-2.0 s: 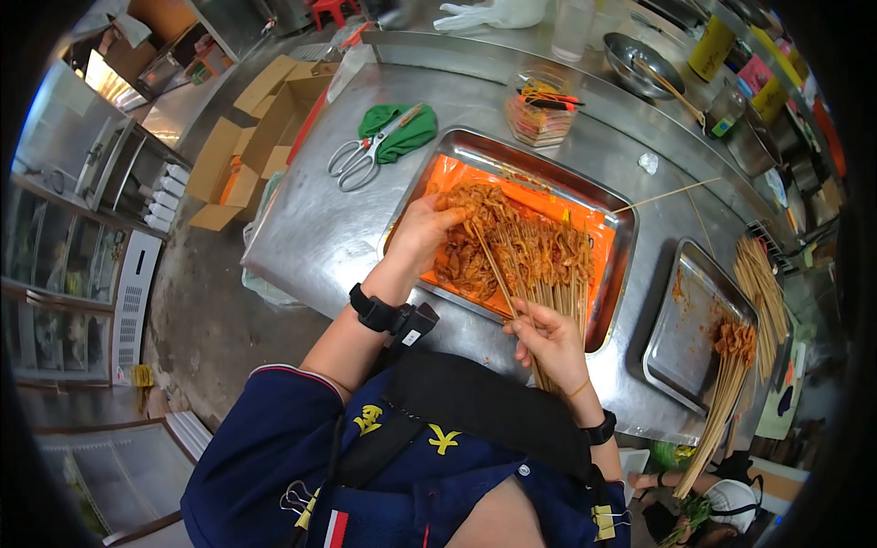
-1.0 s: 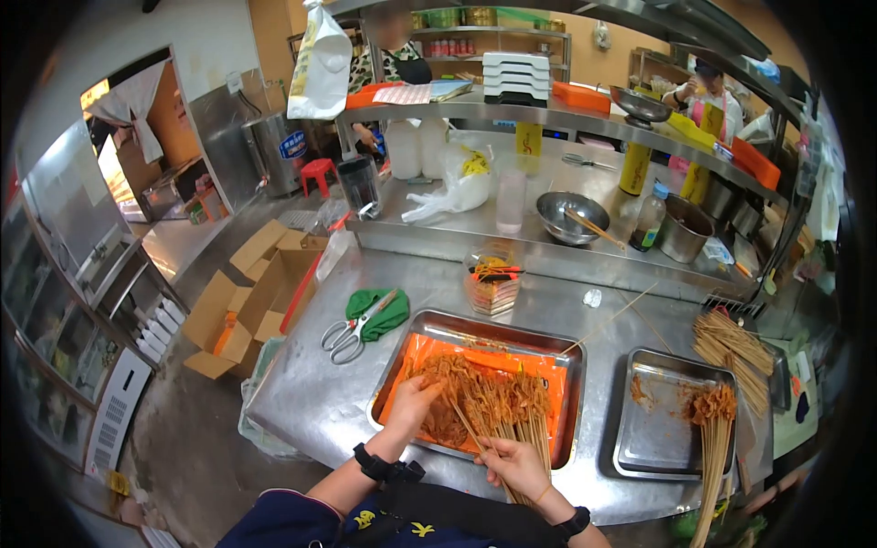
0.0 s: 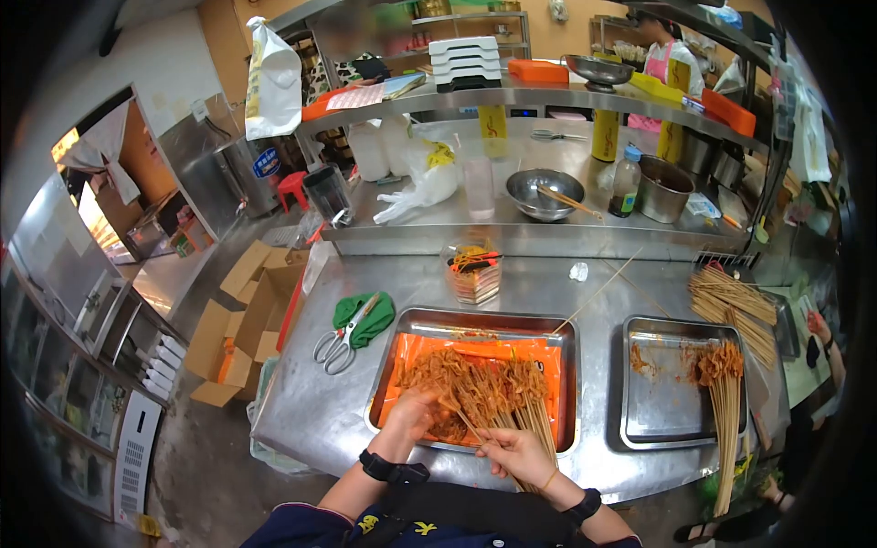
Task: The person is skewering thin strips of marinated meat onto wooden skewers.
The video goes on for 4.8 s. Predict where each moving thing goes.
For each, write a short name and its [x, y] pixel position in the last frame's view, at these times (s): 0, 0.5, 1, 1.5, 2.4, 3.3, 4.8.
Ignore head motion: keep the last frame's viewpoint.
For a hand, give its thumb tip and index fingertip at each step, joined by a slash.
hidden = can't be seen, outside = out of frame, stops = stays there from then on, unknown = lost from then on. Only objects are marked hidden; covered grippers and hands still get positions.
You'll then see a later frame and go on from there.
wooden skewer: [595, 295] [595, 295] [595, 295] [595, 295] [595, 295] [595, 295] [621, 267]
marinated meat strip: [445, 401] [437, 386] [444, 392] [464, 410] [463, 401] hidden hidden
left hand: [435, 390]/[439, 382] [428, 375]/[431, 366] [436, 382]/[438, 372] [457, 403]/[461, 393] [457, 392]/[462, 388] [421, 393]/[423, 388] [424, 405]/[424, 398]
right hand: [485, 447]/[478, 434] [486, 447]/[479, 431] [484, 444]/[475, 431] [489, 443]/[482, 428] [491, 438]/[489, 429] [504, 450]/[492, 449] [568, 310]/[573, 312]

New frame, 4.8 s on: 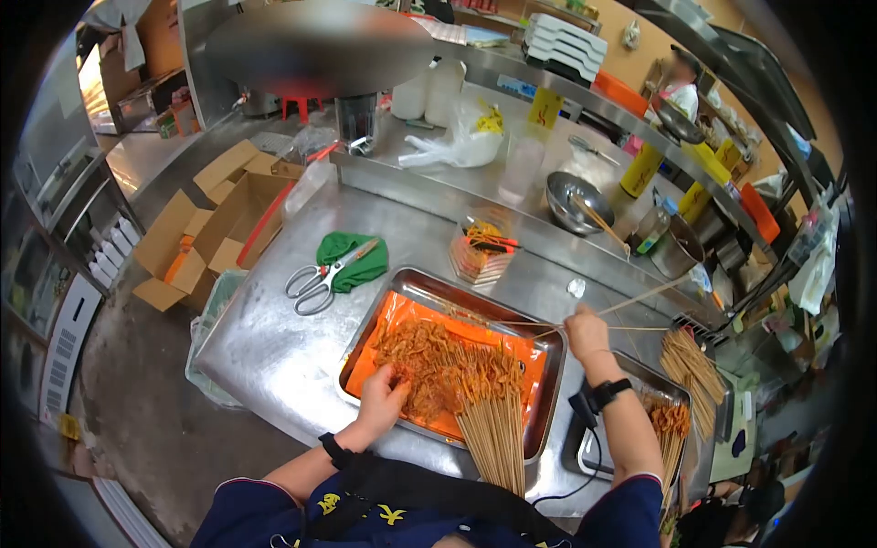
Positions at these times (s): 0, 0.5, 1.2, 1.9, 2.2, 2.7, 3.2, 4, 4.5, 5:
wooden skewer: [623, 303] [632, 305] [451, 418] [459, 430] [457, 424] [506, 413] [488, 413] [457, 411] [460, 415] [465, 408]
left hand: [407, 381]/[408, 374] [408, 382]/[410, 374] [394, 322]/[415, 318] [446, 364]/[458, 371] [438, 350]/[454, 362] [385, 350]/[389, 344] [398, 373]/[388, 364] [428, 372]/[429, 367] [427, 376]/[435, 365] [426, 364]/[432, 351]
right hand: [568, 325]/[571, 329] [634, 343]/[627, 352] [512, 459]/[500, 448] [487, 453]/[484, 442] [487, 446]/[485, 438] [517, 440]/[513, 423] [505, 447]/[499, 428] [488, 449]/[479, 430] stops

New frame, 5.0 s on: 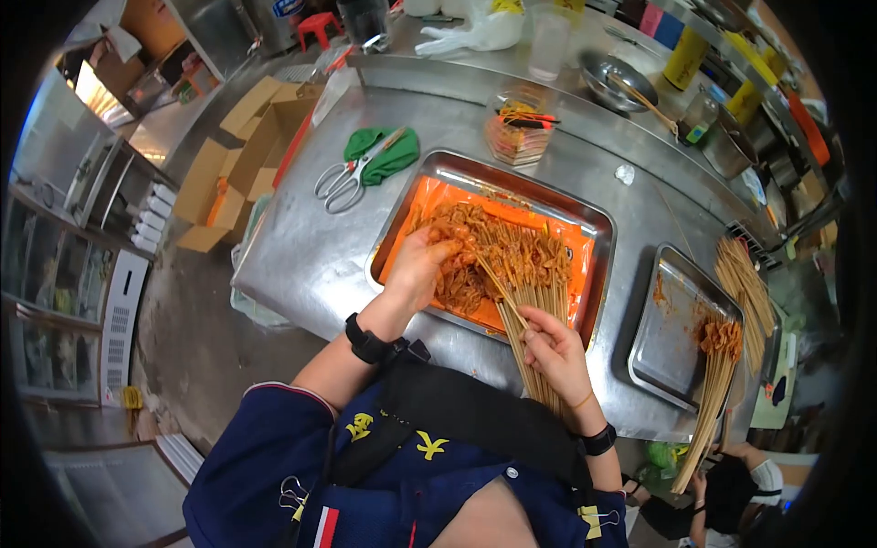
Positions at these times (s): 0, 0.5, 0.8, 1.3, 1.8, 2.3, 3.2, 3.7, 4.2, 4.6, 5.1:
wooden skewer: [506, 296] [501, 289] [499, 290] [510, 299] [508, 298] [514, 305] [527, 303] [530, 295] [528, 295] [522, 300] [516, 282]
marinated meat strip: [466, 245] [464, 248] [462, 247] [483, 265] [475, 255] [483, 262] [493, 269] [500, 268] [495, 266] [483, 259] [468, 228]
left hand: [456, 241]/[463, 228] [455, 234]/[462, 226] [459, 238]/[466, 233] [475, 261]/[487, 252] [464, 235]/[473, 233] [467, 242]/[479, 236] [486, 247]/[495, 237] [497, 257]/[500, 245] [496, 255]/[498, 245] [480, 234]/[480, 216] [466, 220]/[469, 206]
right hand: [528, 335]/[521, 312] [527, 330]/[519, 309] [530, 331]/[522, 311] [527, 325]/[521, 304] [525, 326]/[519, 304] [528, 326]/[522, 303] [543, 326]/[539, 315] [545, 325]/[537, 318] [541, 326]/[531, 319] stops

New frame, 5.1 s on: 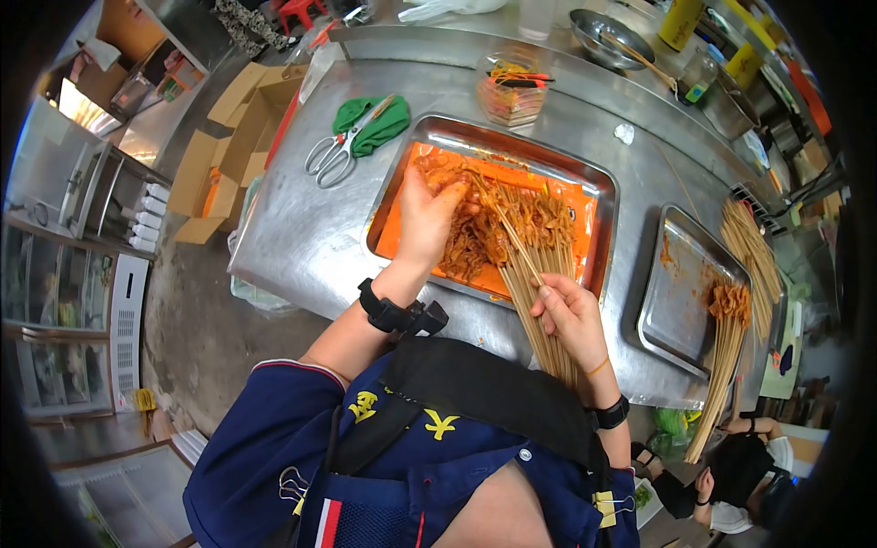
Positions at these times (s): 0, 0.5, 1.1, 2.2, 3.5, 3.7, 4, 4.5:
wooden skewer: [518, 244] [528, 269] [686, 274] [578, 272] hidden hidden hidden hidden
bunch of meat skewers: [543, 264] [543, 264] [543, 264] [543, 264] [571, 275] [610, 268] [757, 272] [742, 288]
marinated meat strip: [463, 189] [495, 226] [499, 223] hidden hidden hidden hidden hidden
left hand: [461, 181]/[463, 166] [494, 200]/[504, 205] [506, 229]/[513, 216] [539, 245]/[544, 208] [418, 231]/[399, 200] [421, 220]/[402, 191] [415, 220]/[406, 192] [418, 217]/[410, 193]
right hand: [544, 290]/[532, 285] [545, 295]/[530, 292] [701, 259]/[691, 248] [572, 312]/[578, 307] [610, 369]/[627, 336] [678, 364]/[691, 329] [824, 339]/[825, 301] [772, 283]/[770, 276]

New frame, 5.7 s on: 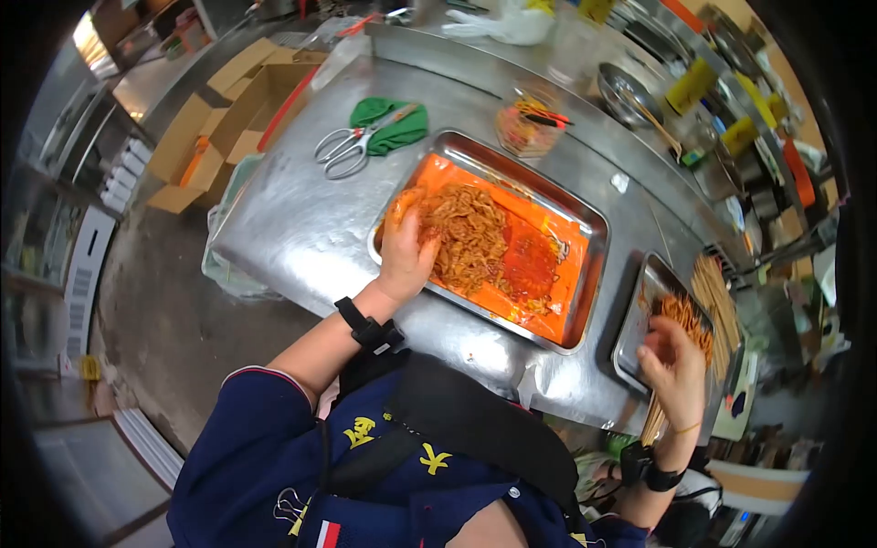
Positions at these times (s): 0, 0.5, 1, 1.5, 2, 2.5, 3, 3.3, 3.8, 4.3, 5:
white paper tissue: [529, 384] [529, 384] [529, 384] [521, 387] [569, 385] [620, 398] [567, 372] [528, 358] [482, 343] [460, 334] [437, 346]
left hand: [432, 231]/[427, 199] [301, 230]/[276, 209] [318, 224]/[300, 205] [323, 227]/[306, 210] [333, 230]/[320, 209] [332, 228]/[318, 209] [333, 230]/[322, 210] [328, 227]/[317, 211] [325, 231]/[322, 217] [324, 227]/[322, 216] [318, 229]/[316, 216]
right hand: [645, 354]/[659, 325] [543, 110]/[550, 92] [646, 316]/[655, 307] [543, 400]/[548, 392] [586, 388]/[580, 388] [686, 396]/[684, 389] [571, 385]/[576, 378] [533, 376]/[534, 367] [491, 366]/[494, 344] [474, 361]/[463, 346] [451, 363]/[440, 356]

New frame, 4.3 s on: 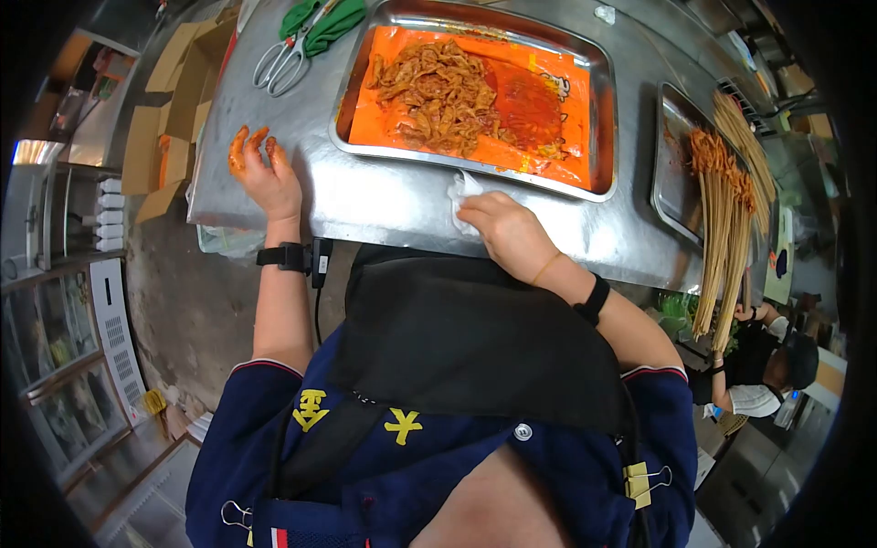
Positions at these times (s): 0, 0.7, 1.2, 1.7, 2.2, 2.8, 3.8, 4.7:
white paper tissue: [465, 201] [438, 223] [300, 214] [290, 181] [282, 146] stops
left hand: [272, 142]/[265, 132] [267, 146]/[257, 134] [164, 234]/[138, 240] [176, 213]/[152, 209] [381, 91]/[364, 60] [424, 98]/[407, 70] [456, 101]/[453, 77] [446, 105]/[428, 71]
right hand: [487, 227]/[468, 212] [460, 237]/[444, 232] [306, 205]/[305, 207] [271, 168]/[269, 160] [657, 197]/[659, 184] [630, 222]/[627, 207] [572, 335]/[570, 336] [590, 287]/[596, 290]

